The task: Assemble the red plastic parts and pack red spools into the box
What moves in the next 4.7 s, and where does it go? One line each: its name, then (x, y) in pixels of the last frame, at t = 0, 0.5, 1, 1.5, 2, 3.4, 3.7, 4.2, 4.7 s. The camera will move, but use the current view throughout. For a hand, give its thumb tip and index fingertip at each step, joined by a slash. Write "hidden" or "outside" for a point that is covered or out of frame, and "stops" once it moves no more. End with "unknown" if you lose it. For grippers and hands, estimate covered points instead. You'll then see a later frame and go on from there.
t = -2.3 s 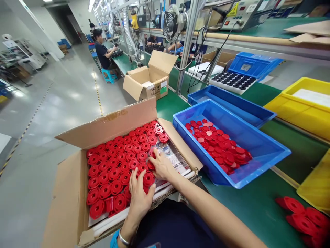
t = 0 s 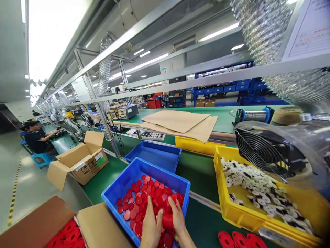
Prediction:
bunch of red plastic spools: (166, 212) (170, 217) (167, 221) outside outside outside outside outside outside
left hand: (160, 210)/(153, 197) (163, 226)/(165, 216) unknown
right hand: (170, 198)/(169, 197) (169, 203)/(169, 204) (166, 207)/(167, 206) outside outside outside outside outside (257, 236)/(257, 222)

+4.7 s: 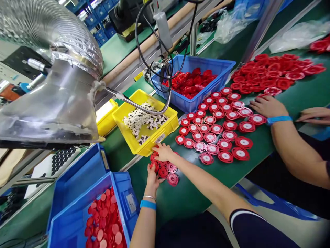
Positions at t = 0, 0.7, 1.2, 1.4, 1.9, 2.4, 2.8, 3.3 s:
bunch of red plastic spools: (163, 171) (172, 169) (176, 176) (175, 172) (179, 174) (179, 174) (179, 174) hidden
left hand: (155, 164)/(150, 163) (157, 154)/(155, 152) (160, 166)/(160, 165) (160, 168)/(161, 167) (152, 238)/(147, 226) unknown
right hand: (155, 158)/(153, 149) (174, 165)/(174, 160) (178, 178)/(183, 175) (180, 179)/(184, 176) (166, 233)/(167, 230) unknown

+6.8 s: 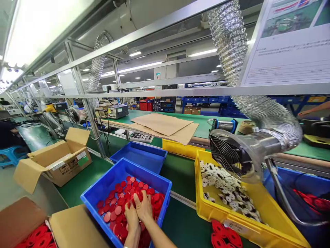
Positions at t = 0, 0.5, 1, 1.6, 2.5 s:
bunch of red plastic spools: (136, 200) (138, 192) (175, 231) outside outside
right hand: (135, 193)/(139, 193) (136, 190)/(141, 186) (170, 231)/(176, 219) outside unknown

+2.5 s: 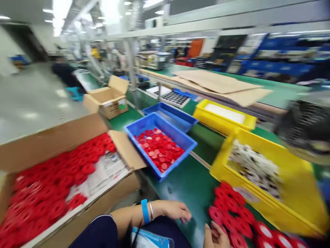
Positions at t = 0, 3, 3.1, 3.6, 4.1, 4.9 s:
bunch of red plastic spools: hidden (154, 135) (158, 135) (185, 153) (201, 183) hidden

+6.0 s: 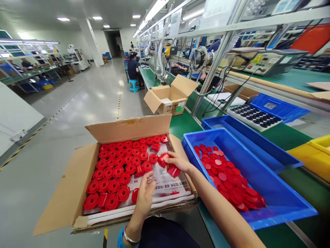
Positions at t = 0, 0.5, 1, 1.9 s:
bunch of red plastic spools: (169, 165) (188, 191) (284, 241) outside
left hand: (155, 181)/(154, 173) (181, 183)/(180, 175) unknown
right hand: (163, 159)/(161, 157) (189, 201)/(190, 176) outside/(281, 228) outside

